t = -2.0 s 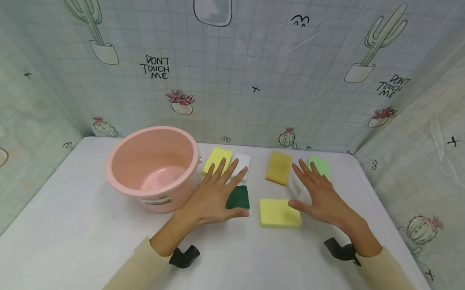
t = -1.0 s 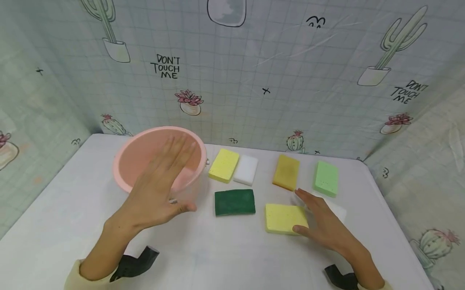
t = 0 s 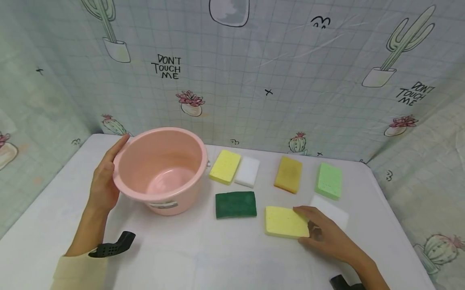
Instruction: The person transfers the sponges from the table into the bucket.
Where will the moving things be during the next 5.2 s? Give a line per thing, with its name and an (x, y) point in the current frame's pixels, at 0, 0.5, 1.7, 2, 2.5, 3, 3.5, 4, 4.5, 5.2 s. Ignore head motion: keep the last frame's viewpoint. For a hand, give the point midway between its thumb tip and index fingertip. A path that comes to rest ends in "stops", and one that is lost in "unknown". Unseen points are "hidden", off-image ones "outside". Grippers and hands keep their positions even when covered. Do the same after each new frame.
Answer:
large yellow sponge: (287, 222) (285, 221) (276, 193) (269, 182) (244, 171) (223, 163) (197, 157) (169, 162) (159, 170) (159, 175)
left hand: (117, 148) (124, 157) (124, 162) stops
right hand: (296, 225) (295, 224) (291, 197) (283, 187) (260, 175) (237, 167) (213, 160) (184, 160) (172, 168) (166, 168)

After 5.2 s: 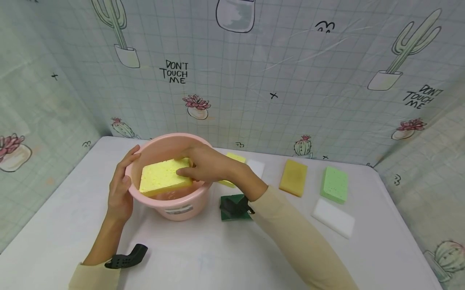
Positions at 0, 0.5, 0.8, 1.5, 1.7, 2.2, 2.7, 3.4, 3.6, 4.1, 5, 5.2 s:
large yellow sponge: (166, 176) (179, 192) stops
right hand: (172, 170) (181, 160) (187, 159) (222, 165) (234, 170) (252, 186) (261, 202) (257, 207) (257, 207) (255, 210) stops

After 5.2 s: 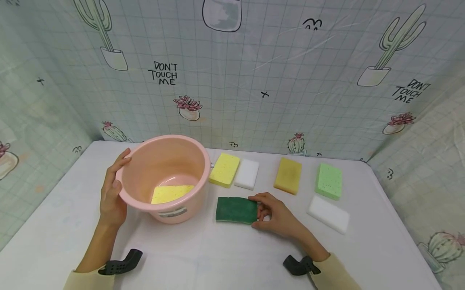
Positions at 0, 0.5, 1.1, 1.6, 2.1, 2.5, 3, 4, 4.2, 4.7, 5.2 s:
dark green scouring sponge: (237, 210) (238, 210) (242, 200) (251, 179) (229, 164) (203, 157) (177, 158) (166, 159) (166, 159) (169, 163) (177, 180)
right hand: (249, 213) (251, 212) (257, 205) (266, 184) (245, 168) (221, 159) (194, 158) (178, 158) (178, 159) (177, 162) (176, 164)

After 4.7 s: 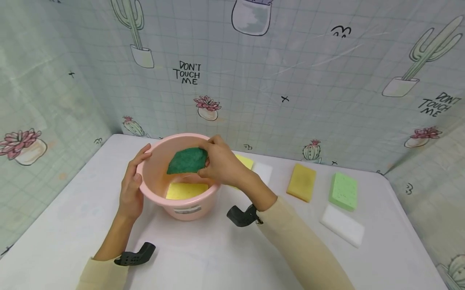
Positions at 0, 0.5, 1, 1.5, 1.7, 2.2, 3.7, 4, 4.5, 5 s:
dark green scouring sponge: (187, 161) (194, 178) stops
yellow sponge: (244, 164) (244, 164) (244, 164) (244, 164) (244, 164) (239, 172) (237, 180) (236, 182) (238, 188) (239, 192)
right hand: (196, 160) (194, 163) (210, 151) (241, 162) (243, 165) (247, 167) (245, 176) (241, 179) (242, 184) (248, 193)

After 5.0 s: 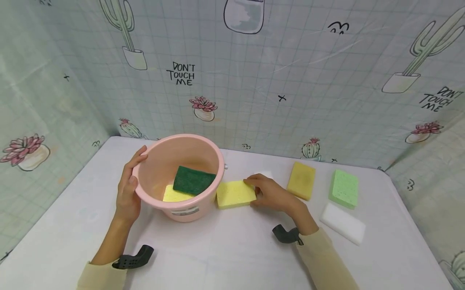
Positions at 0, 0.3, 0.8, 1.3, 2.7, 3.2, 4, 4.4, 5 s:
yellow sponge: (236, 193) (235, 194) (235, 198) (243, 192) (212, 162) (183, 170) (171, 182) (177, 190) (180, 190)
small white sponge: (264, 176) (262, 197) stops
right hand: (246, 193) (248, 195) (247, 201) (256, 196) (232, 169) (201, 173) (188, 188) (184, 181) (213, 163)

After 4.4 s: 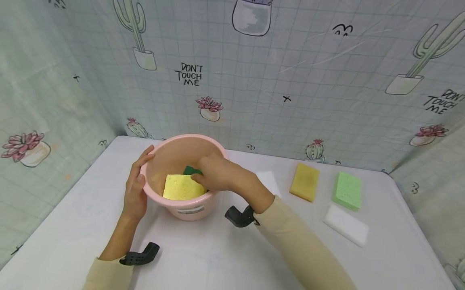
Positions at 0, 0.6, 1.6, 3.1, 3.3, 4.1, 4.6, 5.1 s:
small white sponge: (268, 184) (268, 184) (268, 184) (271, 186) (270, 186) (267, 186) (263, 185) (264, 165)
right hand: (191, 178) (219, 160) (265, 184) (269, 194) (268, 194) (269, 196) (268, 193) (269, 176)

